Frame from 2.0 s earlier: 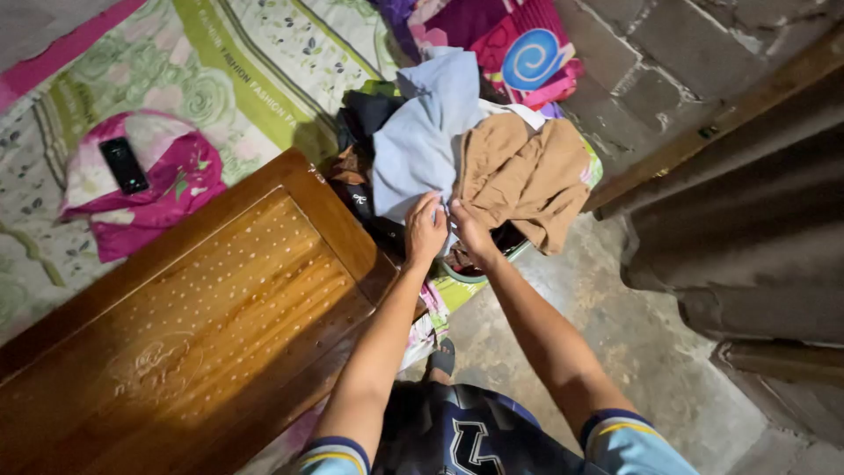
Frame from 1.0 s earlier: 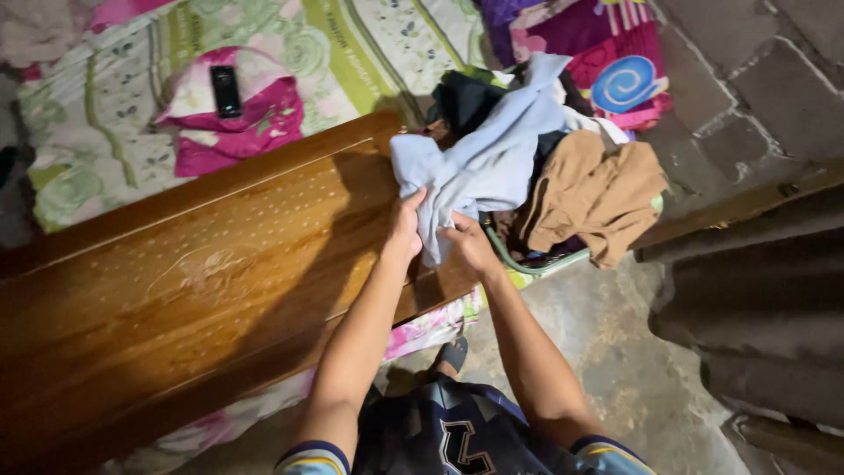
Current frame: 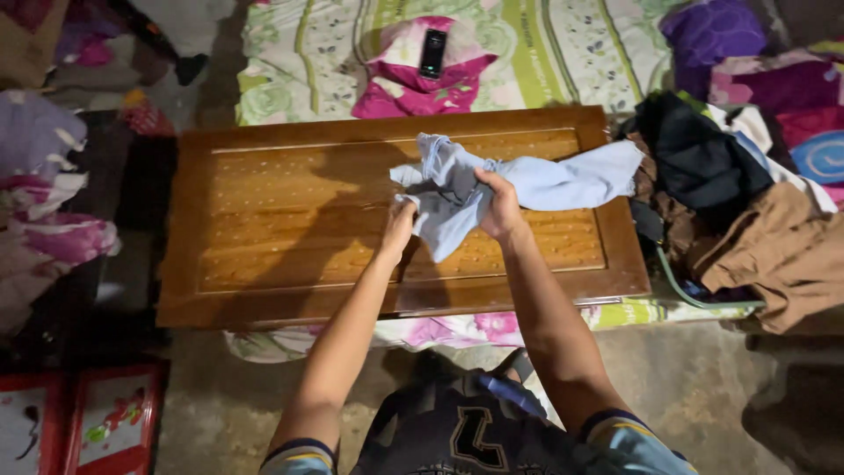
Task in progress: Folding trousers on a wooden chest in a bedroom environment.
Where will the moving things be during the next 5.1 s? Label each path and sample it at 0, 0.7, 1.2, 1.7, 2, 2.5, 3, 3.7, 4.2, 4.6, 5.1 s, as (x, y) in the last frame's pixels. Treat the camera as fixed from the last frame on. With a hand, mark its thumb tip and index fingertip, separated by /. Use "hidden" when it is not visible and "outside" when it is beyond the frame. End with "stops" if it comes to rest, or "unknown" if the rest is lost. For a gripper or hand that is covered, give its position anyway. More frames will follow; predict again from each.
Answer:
light blue denim trousers: (481, 189) (477, 206) (493, 206) (461, 181) (423, 187) (360, 184) (320, 198) (388, 120) (406, 195) (392, 197) (374, 201)
left hand: (414, 202)/(418, 204) (416, 183)/(431, 186) (442, 178)/(444, 174) (392, 107)/(383, 100) (357, 111)/(344, 102) (256, 85)/(246, 79) (244, 77)/(236, 72) (255, 126)/(253, 117) (265, 241)/(256, 238) (271, 232)/(237, 225) (348, 255)/(345, 234)
right hand: (479, 168)/(456, 163) (481, 218)/(476, 216) (503, 199)/(500, 196) (510, 203)/(531, 168) (446, 187)/(467, 127) (447, 189)/(443, 181) (371, 206)/(380, 172) (491, 171)/(497, 148) (433, 250)/(431, 235) (425, 250)/(426, 233) (403, 257)/(408, 241)

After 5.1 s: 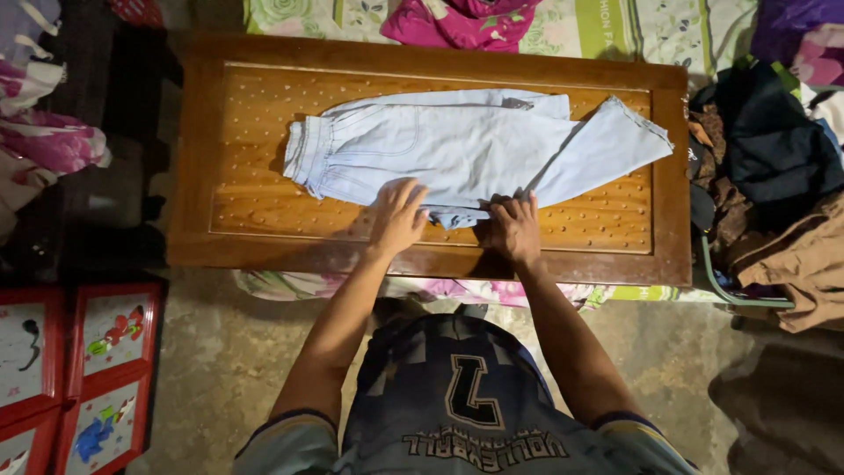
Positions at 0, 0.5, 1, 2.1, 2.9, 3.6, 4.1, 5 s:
light blue denim trousers: (464, 156) (469, 153) (457, 148) (400, 151) (444, 144) (455, 150) (449, 153) (489, 163)
left hand: (425, 212)/(426, 188) (379, 195)/(369, 163) (478, 200)/(476, 183) (436, 196)/(411, 174) (448, 175)/(417, 166) (478, 222)/(492, 205) (471, 209)/(476, 192) (377, 206)/(371, 183)
right hand: (485, 222)/(492, 206) (555, 214)/(559, 198) (546, 167)/(572, 157) (493, 163)/(499, 149) (611, 188)/(606, 196) (574, 214)/(589, 189) (576, 212)/(587, 191) (402, 202)/(407, 164)

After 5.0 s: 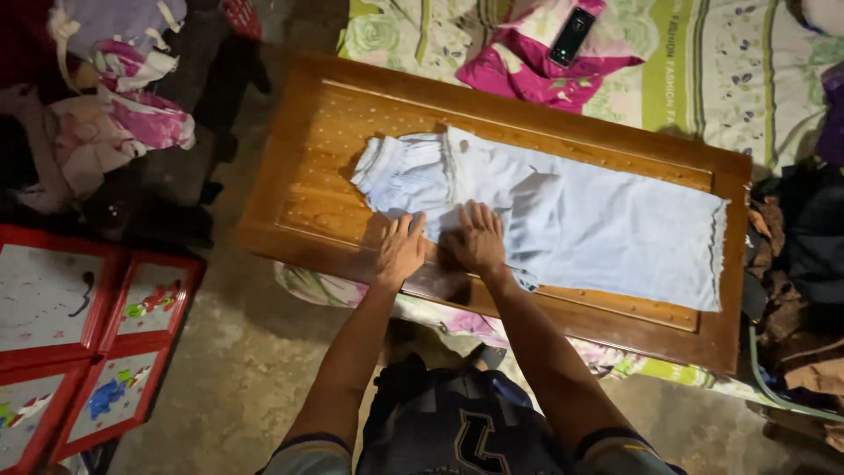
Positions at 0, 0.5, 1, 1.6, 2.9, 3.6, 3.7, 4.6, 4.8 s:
light blue denim trousers: (541, 218) (550, 219) (517, 221) (485, 218) (476, 222) (499, 222) (493, 219) (495, 216) (489, 212)
left hand: (425, 237)/(424, 214) (414, 210)/(405, 210) (372, 208)/(373, 184) (462, 223)/(462, 196) (520, 207)/(524, 182) (629, 265)/(636, 246) (627, 269)/(635, 249) (615, 273)/(624, 250) (616, 275)/(622, 250)
right hand: (449, 237)/(462, 203) (454, 214)/(461, 197) (466, 205)/(473, 201) (591, 231)/(586, 235) (666, 272)/(672, 281) (675, 226)/(684, 214) (670, 222)/(685, 212) (649, 281)/(671, 286) (646, 273)/(650, 277)

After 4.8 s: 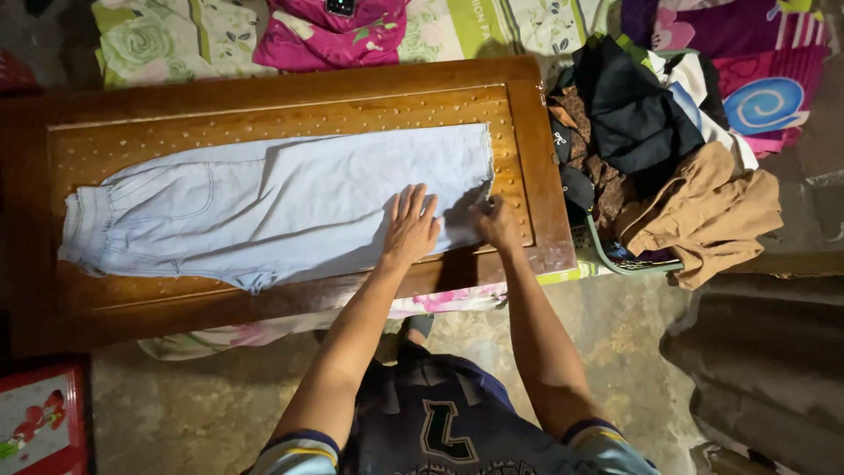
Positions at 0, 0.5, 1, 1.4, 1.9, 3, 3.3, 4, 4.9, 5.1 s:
light blue denim trousers: (290, 208) (341, 202) (340, 207) (341, 212) (354, 208) (355, 205) (351, 206) (315, 208) (351, 204) (348, 203)
left hand: (437, 223)/(433, 196) (418, 225)/(415, 201) (336, 229)/(325, 205) (296, 250)/(277, 221) (242, 179)/(236, 162) (179, 191)/(162, 187) (176, 210)/(139, 207) (131, 212)/(99, 198) (220, 221)/(217, 202) (217, 241)/(221, 218)
right hand: (474, 207)/(482, 208) (525, 191)/(531, 178) (363, 230)/(360, 201) (335, 247)/(333, 216) (367, 166)/(367, 142) (326, 192)/(336, 163) (289, 214)/(296, 183) (247, 242)/(245, 212) (285, 216)/(285, 207) (300, 212)/(312, 197)

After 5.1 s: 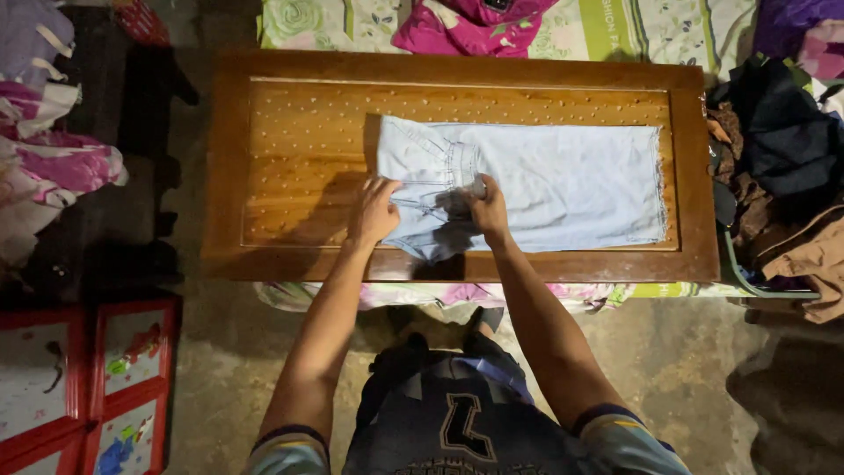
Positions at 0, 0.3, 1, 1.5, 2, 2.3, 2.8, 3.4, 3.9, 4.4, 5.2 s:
light blue denim trousers: (517, 186) (513, 185) (506, 187) (504, 184) (510, 189) (515, 188) (517, 188) (532, 192) (474, 189) (436, 184) (464, 185)
left hand: (391, 205)/(399, 184) (387, 198)/(387, 185) (446, 168)/(453, 160) (442, 216)/(446, 189) (450, 206)/(450, 190) (445, 203)/(441, 181) (448, 214)/(441, 183) (449, 207)/(440, 177) (372, 182)/(352, 155) (463, 249)/(461, 230) (416, 219)/(404, 208)
right hand: (464, 188)/(474, 176) (456, 191)/(467, 177) (499, 181)/(500, 175) (462, 191)/(468, 184) (473, 191)/(481, 198) (492, 185)/(494, 173) (527, 188)/(536, 176) (580, 192)/(586, 180) (506, 196)/(515, 208) (465, 187)/(463, 191) (542, 193)/(545, 200)

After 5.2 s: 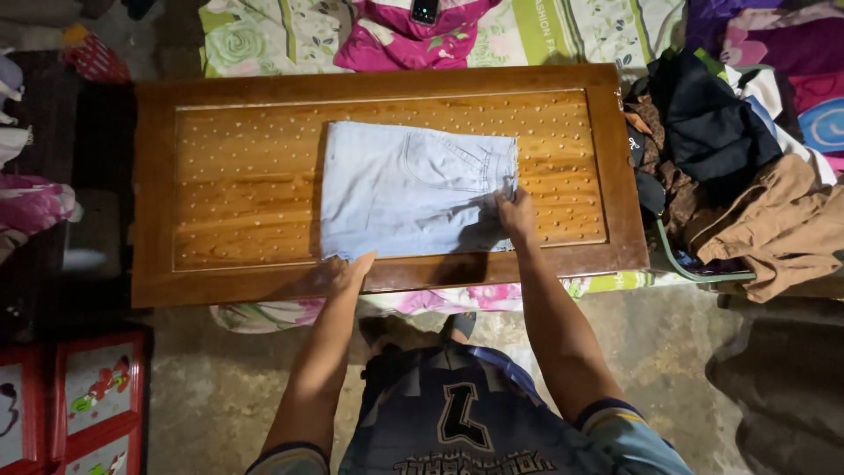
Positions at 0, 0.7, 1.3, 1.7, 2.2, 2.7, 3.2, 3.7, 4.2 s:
light blue denim trousers: (418, 190) (416, 189) (429, 180) (429, 180) (429, 180) (429, 180) (440, 184) (456, 185) (462, 176)
left hand: (377, 228)/(366, 219) (407, 212)/(400, 184) (412, 187)/(409, 160) (374, 158)/(361, 130) (376, 161)/(363, 132) (388, 210)/(378, 181) (356, 191)/(332, 168) (408, 176)/(414, 164) (419, 179)/(416, 159)
right hand: (497, 191)/(501, 197) (427, 206)/(436, 171) (412, 186)/(416, 155) (458, 166)/(468, 138) (476, 171)/(490, 144) (437, 204)/(448, 175) (428, 180)/(438, 157) (428, 173)/(416, 169) (469, 175)/(457, 173)

